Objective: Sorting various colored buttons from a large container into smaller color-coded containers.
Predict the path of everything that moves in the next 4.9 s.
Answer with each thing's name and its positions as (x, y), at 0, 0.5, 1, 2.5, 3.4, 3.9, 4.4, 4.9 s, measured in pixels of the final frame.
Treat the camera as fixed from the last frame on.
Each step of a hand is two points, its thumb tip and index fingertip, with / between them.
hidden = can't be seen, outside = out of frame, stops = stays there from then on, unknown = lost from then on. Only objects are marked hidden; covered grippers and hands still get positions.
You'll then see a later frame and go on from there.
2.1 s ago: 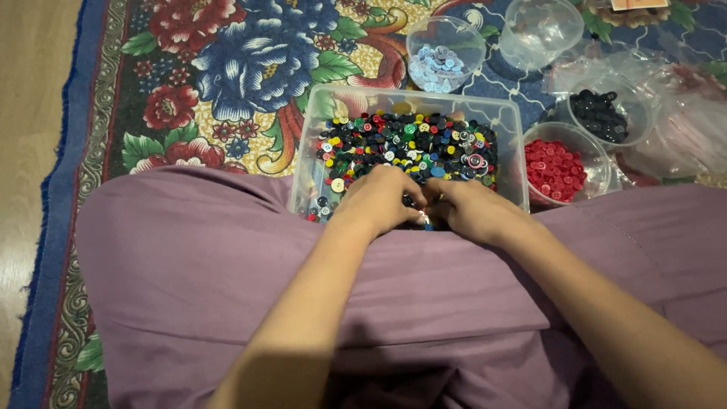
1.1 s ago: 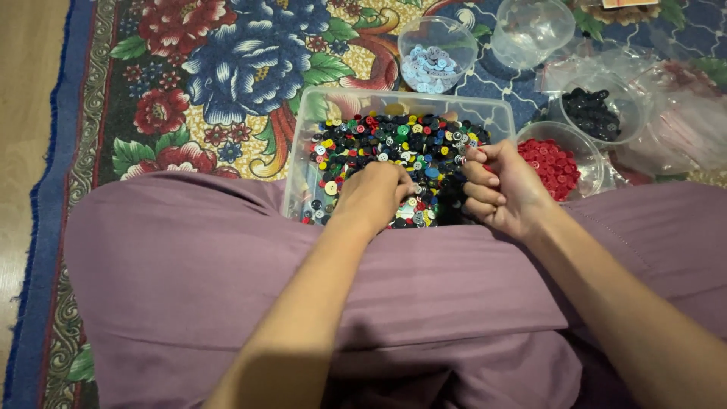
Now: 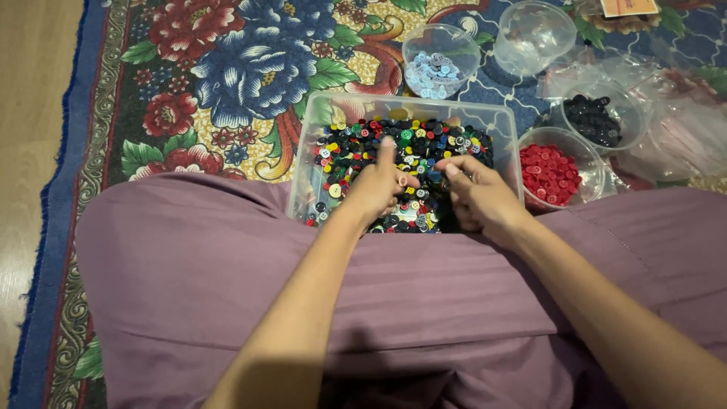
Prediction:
bunch of small red buttons: (402, 181) (387, 176) hidden hidden hidden hidden hidden hidden
left hand: (389, 141)/(417, 184) (410, 177)/(413, 177) (394, 175)/(405, 182) (404, 211)/(407, 217) (413, 224)/(413, 212) (404, 209)/(401, 218) (530, 122)/(535, 137) (604, 116)/(584, 110)
right hand: (448, 166)/(438, 165) (439, 190)/(433, 189) (427, 212)/(423, 207) (431, 205)/(428, 208) (480, 149)/(475, 157) (498, 152)/(494, 151) (620, 121)/(602, 132) (605, 137)/(604, 118)

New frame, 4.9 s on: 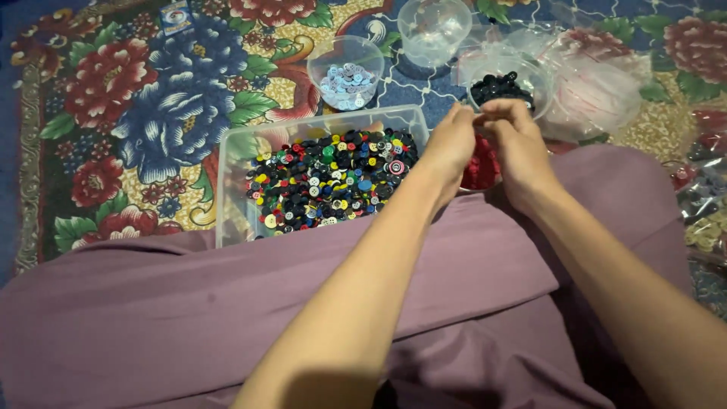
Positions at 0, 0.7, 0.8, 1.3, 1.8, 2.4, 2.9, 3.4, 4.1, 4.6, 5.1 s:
left hand: (472, 108)/(466, 101) (365, 202)/(366, 173) (334, 204)/(337, 178) (300, 208)/(284, 193) (356, 181)/(362, 176) (346, 181)/(349, 178) (375, 178)/(371, 171) (335, 173)/(338, 170) (361, 180)/(362, 178) (320, 148)/(332, 144) (338, 179)/(347, 173)
right hand: (486, 125)/(482, 107) (452, 141)/(456, 110) (439, 155)/(441, 128) (431, 138)/(429, 114) (385, 177)/(377, 170) (379, 180)/(380, 179) (377, 188)/(381, 187) (382, 166)/(386, 171) (372, 171)/(378, 175) (386, 162)/(374, 165) (370, 187)/(362, 180)

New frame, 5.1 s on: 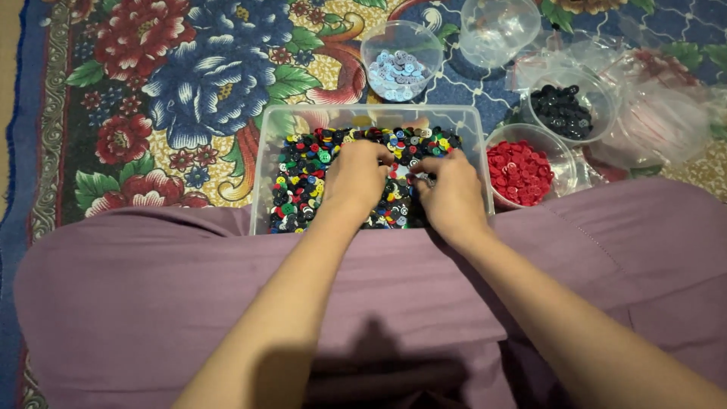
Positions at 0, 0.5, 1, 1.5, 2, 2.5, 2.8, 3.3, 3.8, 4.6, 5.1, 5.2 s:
left hand: (385, 170)/(395, 165) (391, 171)/(394, 168) (395, 161)/(391, 161) (368, 138)/(380, 147) (407, 183)/(414, 182) (394, 178)/(404, 175) (394, 183)/(402, 180) (383, 178)/(389, 181) (394, 180)/(385, 185) (405, 173)/(410, 181) (408, 185)/(414, 184) (408, 183)/(409, 185)
right hand: (421, 185)/(412, 176) (433, 176)/(436, 178) (421, 185)/(410, 172) (422, 170)/(426, 180) (441, 164)/(436, 155) (426, 194)/(421, 186) (430, 157)/(433, 170) (424, 184)/(420, 177) (412, 191)/(407, 180) (429, 184)/(428, 183) (426, 187)/(428, 187) (436, 167)/(435, 179)

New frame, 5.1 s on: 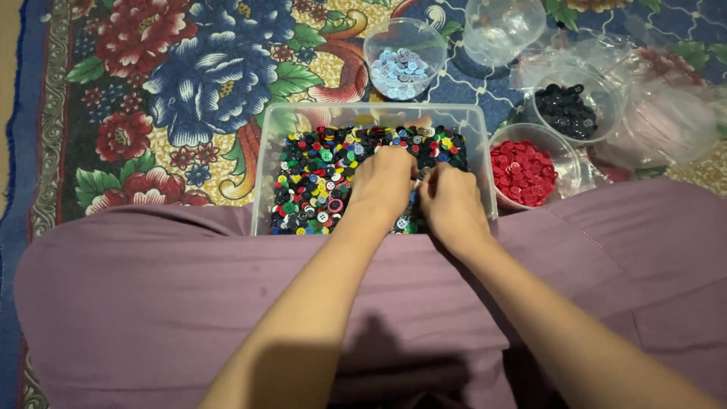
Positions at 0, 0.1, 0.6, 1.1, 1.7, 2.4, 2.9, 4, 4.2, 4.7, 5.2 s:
left hand: (408, 183)/(414, 182) (408, 181)/(408, 183) (387, 160)/(395, 156) (419, 181)/(418, 182) (402, 138)/(401, 146) (580, 120)/(573, 124) (414, 157)/(430, 151) (416, 198)/(416, 196) (417, 199)/(415, 198) (415, 182)/(408, 189) (387, 163)/(401, 155)
right hand: (425, 185)/(428, 185) (435, 165)/(435, 177) (511, 145)/(509, 148) (505, 153)/(502, 148) (438, 188)/(435, 185) (455, 180)/(460, 151) (533, 141)/(546, 132) (494, 157)/(507, 144) (459, 184)/(461, 170) (467, 161)/(471, 161) (474, 149)/(472, 139)

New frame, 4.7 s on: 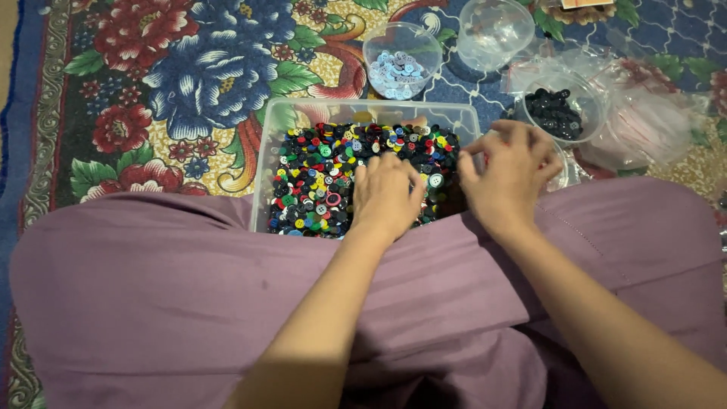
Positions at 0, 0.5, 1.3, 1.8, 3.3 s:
left hand: (416, 177)/(408, 185) (389, 158)/(403, 151) (387, 166)/(392, 166) (383, 159)/(374, 158) (411, 174)/(409, 171)
right hand: (465, 158)/(468, 158) (473, 146)/(471, 137) (444, 167)/(437, 167) (508, 145)/(512, 147) (462, 200)/(458, 188)

